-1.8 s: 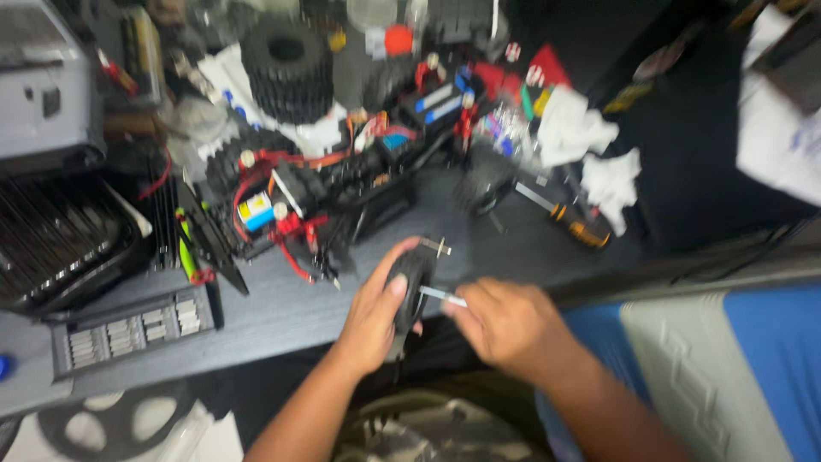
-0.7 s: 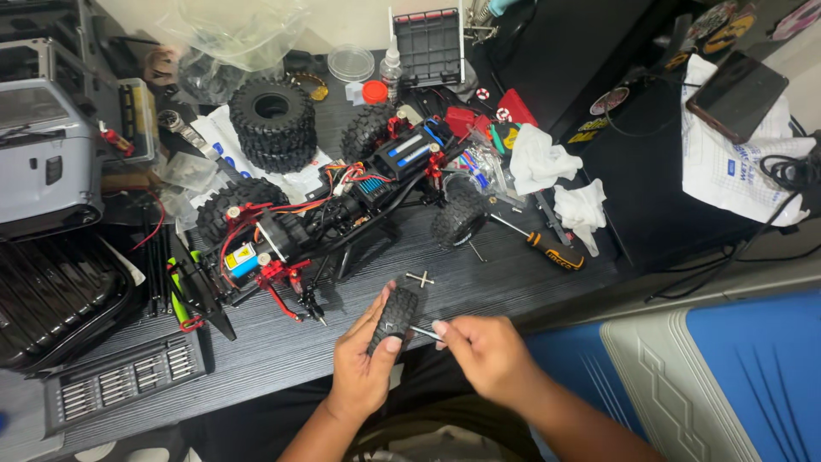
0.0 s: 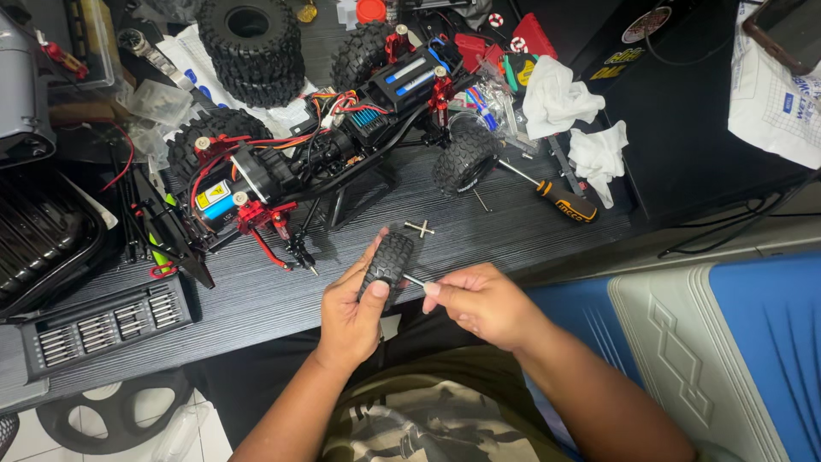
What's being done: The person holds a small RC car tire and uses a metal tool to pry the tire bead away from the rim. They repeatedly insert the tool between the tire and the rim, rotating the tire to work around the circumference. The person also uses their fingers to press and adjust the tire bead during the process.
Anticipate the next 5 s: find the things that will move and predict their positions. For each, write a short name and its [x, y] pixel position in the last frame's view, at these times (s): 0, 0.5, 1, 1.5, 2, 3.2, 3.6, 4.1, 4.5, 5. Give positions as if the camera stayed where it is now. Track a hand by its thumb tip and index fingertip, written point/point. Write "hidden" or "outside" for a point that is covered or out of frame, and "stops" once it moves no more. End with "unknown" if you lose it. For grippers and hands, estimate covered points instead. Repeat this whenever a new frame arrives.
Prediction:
small black RC wheel with red hub: [389, 264] [389, 265] [391, 265] [390, 262] [391, 264] [394, 281] [408, 305] [412, 335] [429, 304] [422, 312]
slim dark metal precision screwdriver: [437, 293] [452, 286] [457, 286] [470, 285] [465, 289] [472, 276] [498, 268] [453, 285] [495, 282] [486, 300]
left hand: [384, 280]/[399, 259] [353, 254]/[393, 250] [348, 245]/[395, 252] [348, 243]/[397, 243] [339, 250]/[379, 223] [353, 246]/[419, 269] [376, 262]/[454, 295] [378, 264]/[436, 287] [440, 373]/[399, 249] [409, 388]/[407, 259]
right hand: [431, 289]/[428, 308] [451, 294]/[450, 276] [455, 296]/[462, 279] [465, 293]/[474, 276] [463, 297]/[469, 280] [480, 289]/[484, 270] [474, 318]/[483, 279] [443, 400]/[426, 272] [425, 360]/[457, 267] [436, 394]/[460, 274]

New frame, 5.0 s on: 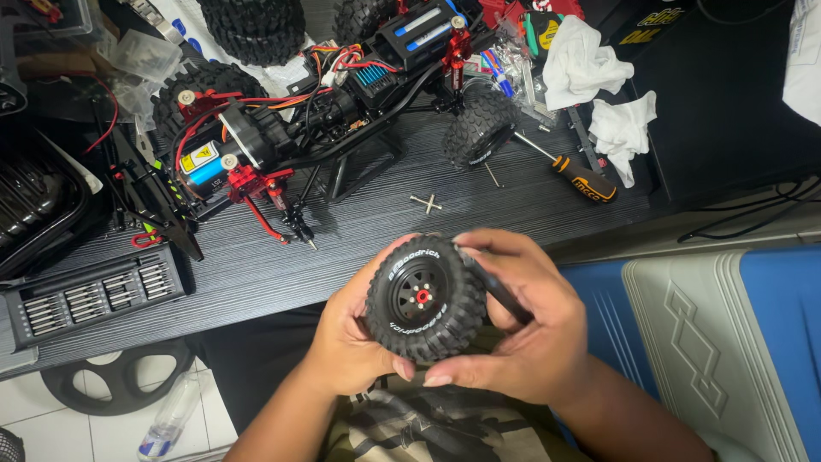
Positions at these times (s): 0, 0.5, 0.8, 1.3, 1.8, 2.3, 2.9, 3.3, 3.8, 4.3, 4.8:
small black RC wheel with red hub: [425, 298] [374, 294] [396, 313] [415, 306] [419, 307] [406, 308] [422, 318] [427, 315] [415, 302] [411, 297] [418, 290]
slim dark metal precision screwdriver: [495, 286] [525, 263] [486, 214] [460, 250] [471, 244] [489, 256] [471, 255] [481, 260] [491, 258] [502, 285] [507, 300]
left hand: [408, 377]/[410, 242] [300, 304]/[393, 228] [325, 320]/[408, 236] [337, 317]/[381, 230] [408, 341]/[402, 251] [358, 313]/[432, 289] [389, 347]/[414, 245] [382, 327]/[440, 252] [338, 276]/[438, 293] [333, 270]/[435, 271] [434, 358]/[383, 242]
right hand: [438, 384]/[467, 258] [494, 287]/[493, 296] [461, 234]/[451, 236] [434, 263]/[435, 285] [442, 254]/[442, 285] [458, 259]/[459, 290] [440, 282]/[432, 272] [445, 264]/[470, 293] [458, 256]/[471, 290] [446, 361]/[453, 255] [428, 344]/[475, 259]

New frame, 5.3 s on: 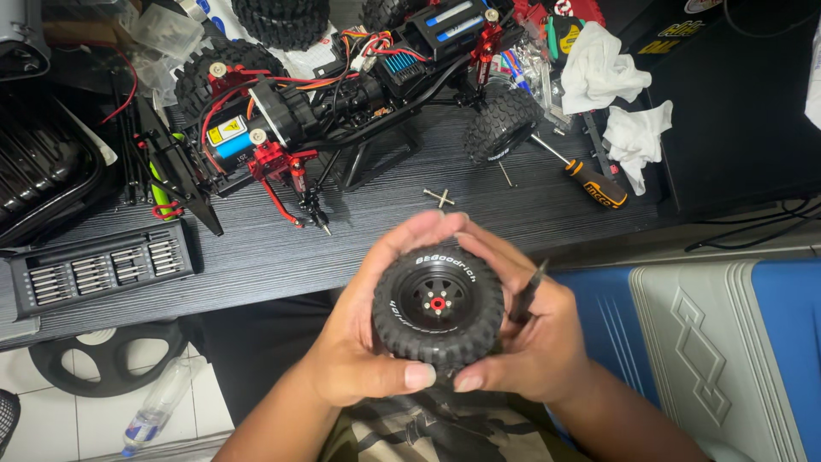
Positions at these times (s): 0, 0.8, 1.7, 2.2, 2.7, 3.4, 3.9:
small black RC wheel with red hub: [437, 307] [451, 306] [429, 317] [430, 322] [424, 314] [397, 280] [393, 248]
slim dark metal precision screwdriver: [527, 294] [572, 342] [487, 247] [498, 252] [526, 279] [504, 265] [461, 274]
left hand: [432, 370]/[426, 215] [402, 361]/[434, 229] [358, 268]/[434, 222] [369, 275]/[454, 233] [364, 258]/[455, 243] [339, 237]/[417, 225] [355, 222]/[405, 206]
right hand: [467, 379]/[471, 233] [441, 386]/[508, 260] [462, 257]/[441, 273] [460, 261]/[446, 285] [473, 284]/[462, 266] [517, 273]/[498, 261] [464, 288]/[466, 272]

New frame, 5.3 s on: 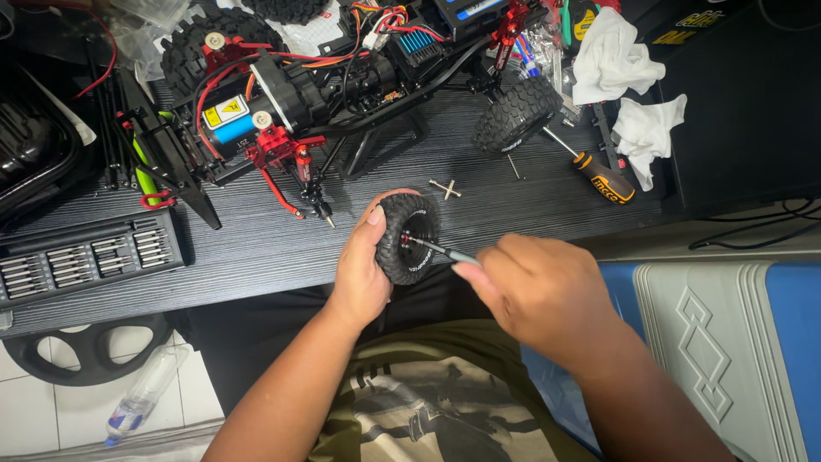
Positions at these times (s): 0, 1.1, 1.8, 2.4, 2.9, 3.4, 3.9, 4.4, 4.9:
small black RC wheel with red hub: [407, 239] [410, 240] [409, 240] [406, 235] [423, 277] [427, 276] [453, 265] [469, 278] [454, 284]
slim dark metal precision screwdriver: [460, 257] [462, 251] [468, 254] [468, 243] [506, 255] [490, 278] [525, 275] [546, 301] [493, 235]
left hand: [377, 213]/[416, 200] [380, 216]/[419, 203] [377, 212]/[418, 203] [367, 202]/[419, 199] [378, 231]/[449, 220] [378, 230]/[453, 221] [376, 245]/[448, 227] [408, 268]/[447, 219] [424, 245]/[449, 235]
right hand: [463, 273]/[491, 273] [466, 253]/[496, 266] [459, 274]/[491, 262] [476, 264]/[495, 253] [479, 287]/[475, 224] [437, 333]/[448, 229] [445, 335]/[487, 219] [467, 335]/[506, 230] [477, 248]/[463, 267]

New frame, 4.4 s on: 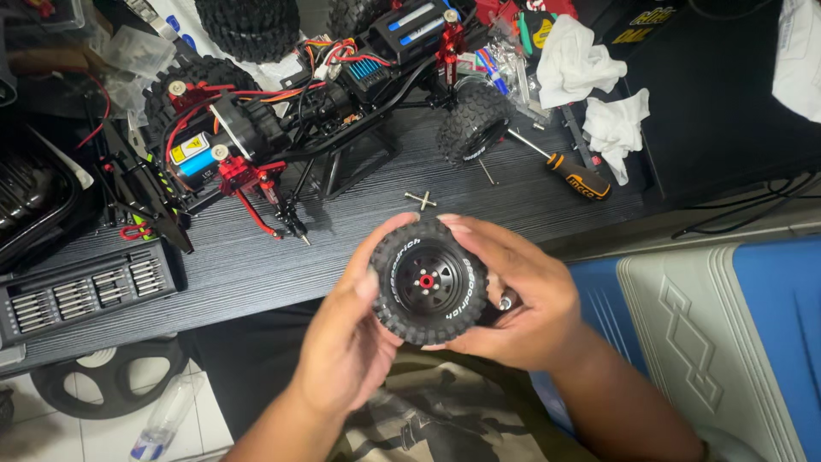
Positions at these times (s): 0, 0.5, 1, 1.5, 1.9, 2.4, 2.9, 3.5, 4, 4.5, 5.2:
small black RC wheel with red hub: [427, 281] [428, 289] [425, 293] [426, 276] [425, 270] [420, 271] [423, 256] [406, 245] stops
slim dark metal precision screwdriver: [502, 298] [463, 238] [477, 236] [487, 229] [479, 230] [481, 248] [481, 236] [444, 230] stops
left hand: [364, 275]/[407, 226] [393, 253]/[419, 242] [394, 256]/[415, 241] [386, 246]/[415, 252] [389, 252]/[400, 215] [394, 251]/[408, 226] [421, 327]/[393, 208] [409, 306]/[371, 209] [400, 286]/[383, 220] stops
right hand: [432, 337]/[455, 233] [447, 252]/[439, 272] [440, 260]/[427, 252] [452, 247]/[442, 233] [451, 251]/[441, 211] [432, 256]/[432, 225] [436, 315]/[429, 207] [419, 291]/[407, 203] [418, 284]/[409, 214] [421, 278]/[415, 216] [419, 285]/[410, 215]

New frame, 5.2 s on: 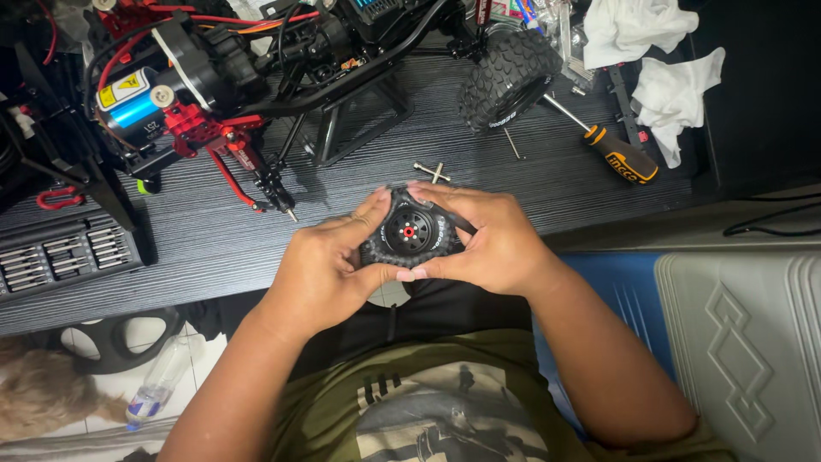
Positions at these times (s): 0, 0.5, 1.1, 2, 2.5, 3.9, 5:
slim dark metal precision screwdriver: [454, 218] [460, 207] [485, 205] [443, 189] [442, 204] [441, 195] [448, 206]
left hand: [404, 277]/[386, 195] [408, 283]/[382, 182] [385, 258]/[363, 175] [379, 272]/[354, 180] [404, 285]/[372, 179] [408, 267]/[381, 192] [402, 280]/[376, 187]
right hand: [422, 274]/[416, 192] [425, 280]/[423, 182] [430, 266]/[433, 184] [411, 277]/[426, 184] [421, 276]/[409, 171] [414, 268]/[403, 184] [421, 269]/[408, 189]

